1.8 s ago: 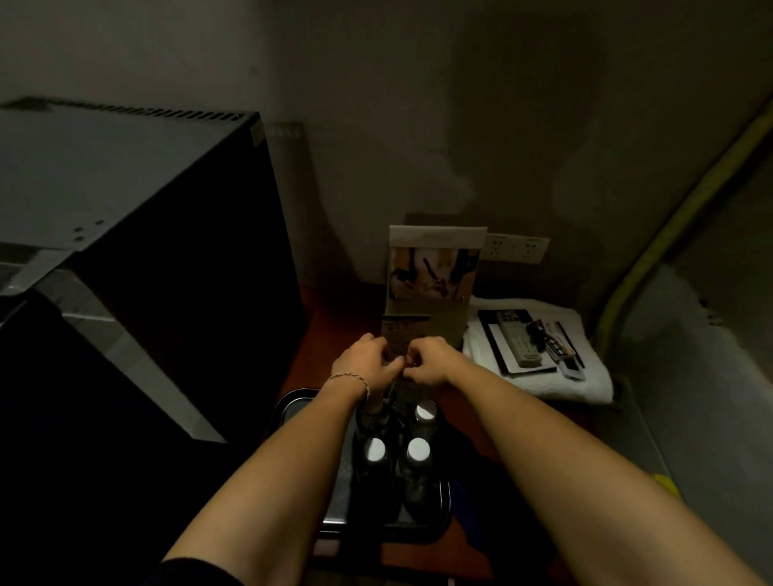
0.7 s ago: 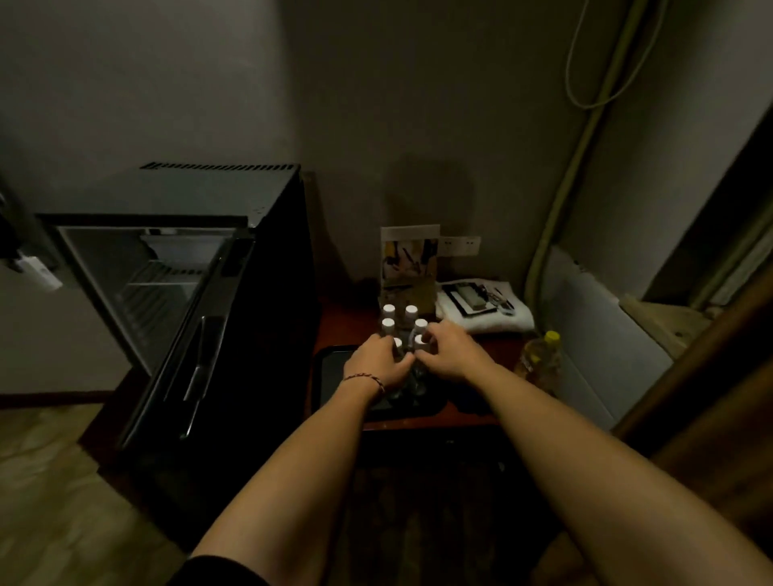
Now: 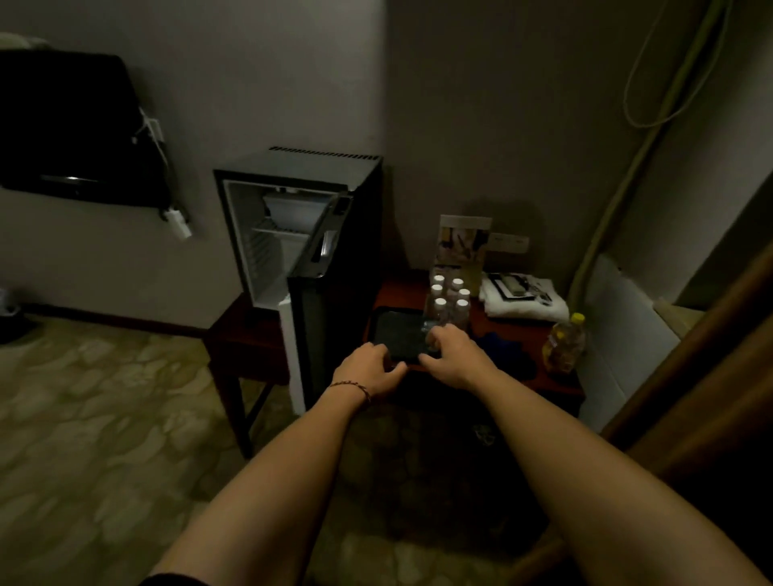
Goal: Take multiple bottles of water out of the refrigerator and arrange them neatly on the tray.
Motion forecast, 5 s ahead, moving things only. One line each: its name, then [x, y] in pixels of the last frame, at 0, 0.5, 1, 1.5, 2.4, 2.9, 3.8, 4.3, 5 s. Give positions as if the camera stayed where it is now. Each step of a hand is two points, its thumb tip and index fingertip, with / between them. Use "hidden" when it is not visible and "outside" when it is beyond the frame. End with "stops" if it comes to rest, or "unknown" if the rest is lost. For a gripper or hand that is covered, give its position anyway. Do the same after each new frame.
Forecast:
clear water bottle with white cap and label: hidden [318, 270] [318, 270] [318, 270] [318, 270] [318, 269] [290, 275] [248, 284] [198, 362]
clear water bottle with white cap: hidden hidden [339, 273] [339, 273] [339, 273] [335, 273] [308, 283] [264, 285] [221, 368]
left hand: [406, 361]/[388, 365] [258, 374]/[239, 380] [182, 331]/[172, 335] [215, 268]/[214, 265] [294, 260]/[301, 253] [309, 258]/[316, 243] [289, 262]/[292, 257] [249, 262]/[244, 259] [200, 340]/[194, 329]
right hand: [416, 355]/[424, 343] [273, 382]/[281, 364] [203, 333]/[219, 322] [238, 280]/[256, 275] [302, 268]/[317, 267] [318, 261]/[333, 243] [301, 267]/[311, 263] [257, 262]/[268, 259] [218, 341]/[230, 333]

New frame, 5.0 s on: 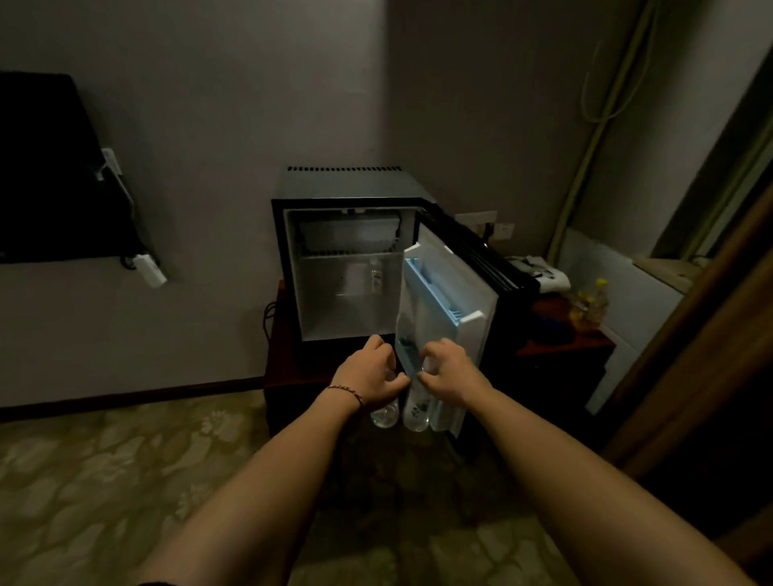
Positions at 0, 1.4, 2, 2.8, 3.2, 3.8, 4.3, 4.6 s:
clear water bottle with white cap and label: [385, 401] [537, 342] [473, 313] [453, 308] [455, 306] [472, 295] stops
clear water bottle with white cap: [420, 399] [567, 340] [482, 294] [456, 312] [458, 308] [457, 301] stops
left hand: [408, 375]/[393, 366] [559, 315]/[543, 312] [488, 286]/[477, 287] [464, 284]/[455, 282] [467, 281]/[452, 276] [507, 280]/[487, 275] [538, 357]/[510, 351] [526, 386]/[499, 379]
right hand: [419, 372]/[422, 362] [582, 310]/[581, 304] [494, 268]/[491, 263] [466, 283]/[462, 280] [468, 280]/[462, 273] [516, 284]/[511, 274] [548, 341]/[535, 320] [533, 353]/[520, 329]

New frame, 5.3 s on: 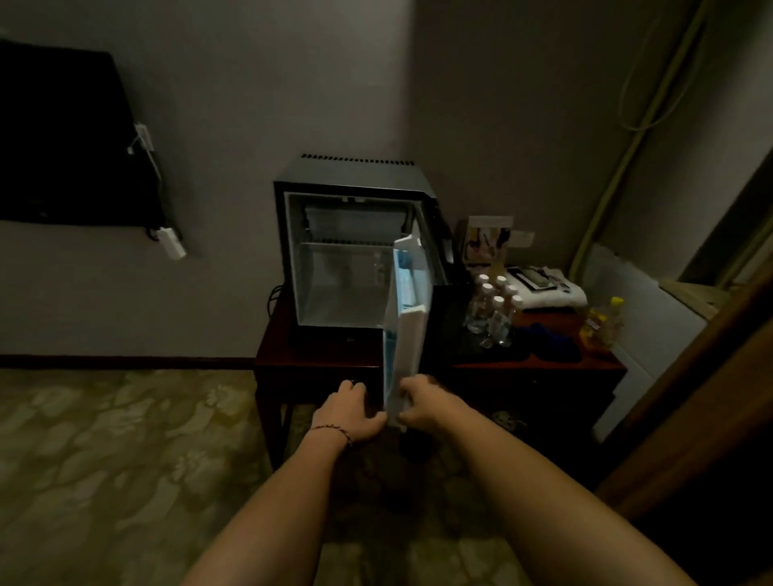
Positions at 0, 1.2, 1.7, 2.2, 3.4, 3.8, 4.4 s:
clear water bottle with white cap: [379, 268] [379, 268] [375, 270] [375, 274] [355, 358] [375, 398] [512, 430]
left hand: [386, 413]/[366, 396] [340, 293]/[332, 282] [350, 291]/[346, 275] [338, 295]/[334, 274] [338, 354]/[321, 329] [370, 395]/[355, 368] [510, 436]/[488, 408]
right hand: [399, 415]/[396, 391] [349, 283]/[362, 278] [359, 273]/[376, 252] [361, 266]/[372, 253] [346, 329]/[350, 324] [370, 366]/[373, 359] [518, 398]/[518, 384]

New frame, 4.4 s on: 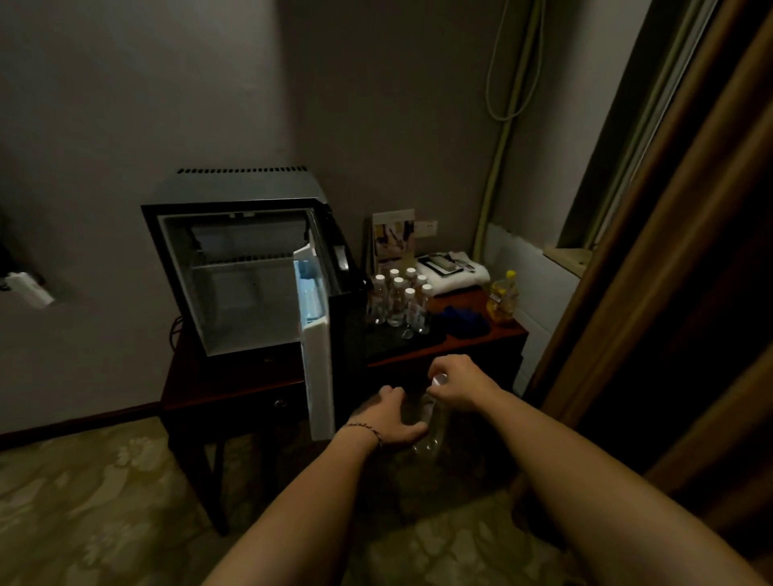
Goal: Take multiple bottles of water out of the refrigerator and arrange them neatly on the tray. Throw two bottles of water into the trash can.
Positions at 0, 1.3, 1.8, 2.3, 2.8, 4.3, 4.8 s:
clear water bottle with white cap and label: [378, 301] [378, 301] [378, 301] [369, 302] [372, 300] [444, 376] [357, 498]
clear water bottle with white cap: [431, 417] [407, 293] [398, 308] [396, 308] [394, 304] [460, 356] [377, 462]
left hand: [425, 425]/[405, 402] [396, 301]/[376, 293] [381, 291]/[366, 276] [373, 292]/[363, 284] [373, 289]/[370, 284] [436, 345]/[427, 342] [343, 453]/[332, 454]
right hand: [429, 386]/[428, 373] [400, 283]/[397, 280] [393, 297]/[390, 293] [391, 300]/[387, 296] [391, 294]/[387, 290] [449, 339]/[442, 334] [356, 444]/[343, 435]

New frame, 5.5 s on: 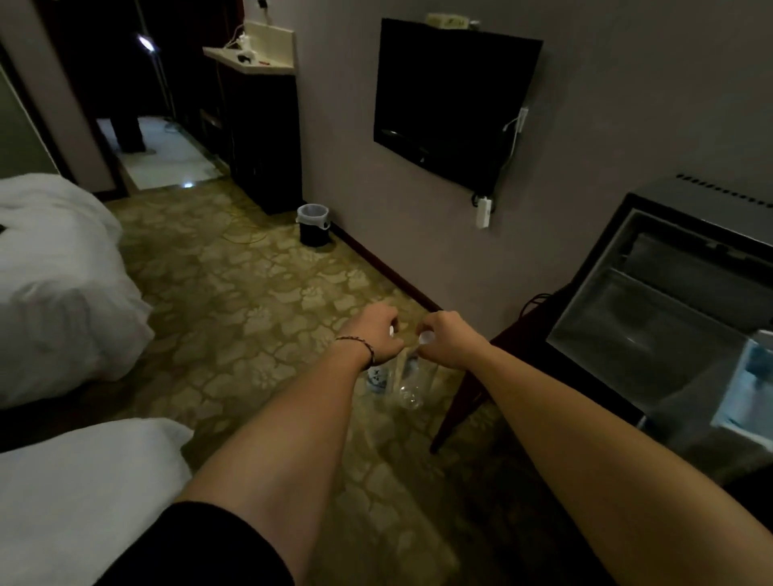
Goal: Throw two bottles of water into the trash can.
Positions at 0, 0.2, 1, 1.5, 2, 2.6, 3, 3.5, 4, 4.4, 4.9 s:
clear water bottle with white cap and label: [379, 369] [366, 333] [326, 208] [318, 169] [308, 144] [299, 132] [299, 154] [306, 199] hidden hidden hidden
clear water bottle with white cap: [417, 373] [398, 324] [356, 196] [336, 153] [325, 129] [307, 119] [305, 142] [310, 193] [307, 169] hidden hidden
left hand: [399, 339]/[396, 332] [383, 303]/[380, 299] [334, 192]/[331, 189] [324, 156]/[322, 154] [311, 132]/[310, 131] [301, 123]/[299, 121] [301, 145]/[299, 144] [308, 193]/[308, 194] [302, 159]/[300, 159] [295, 104]/[292, 105] [285, 89]/[282, 91]
right hand: [416, 347]/[419, 336] [398, 306]/[398, 299] [353, 192]/[354, 195] [336, 156]/[337, 156] [326, 132]/[326, 133] [309, 122]/[310, 123] [306, 144]/[307, 145] [312, 193]/[313, 194] [308, 160]/[309, 160] [301, 106]/[303, 105] [291, 95]/[294, 92]

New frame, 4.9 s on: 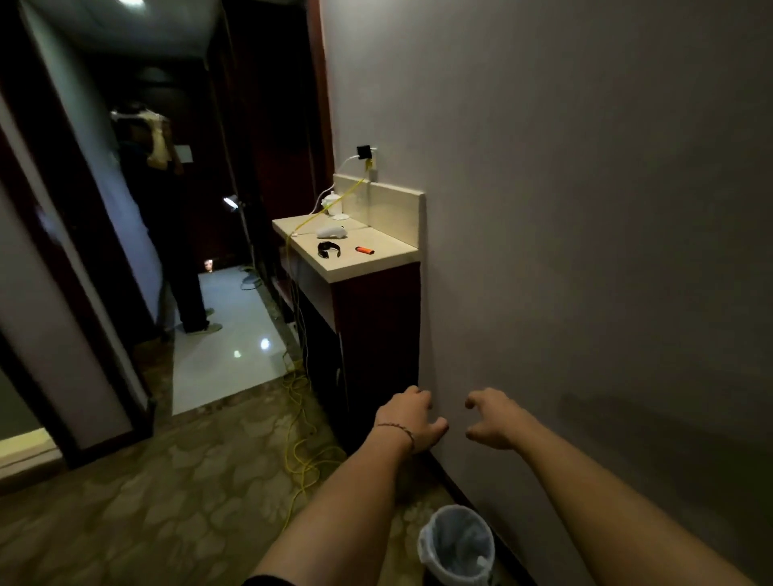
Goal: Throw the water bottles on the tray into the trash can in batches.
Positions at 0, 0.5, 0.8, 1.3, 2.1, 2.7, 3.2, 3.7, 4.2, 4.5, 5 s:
left hand: [448, 417]/[431, 406] outside unknown
right hand: [465, 431]/[467, 400] outside unknown

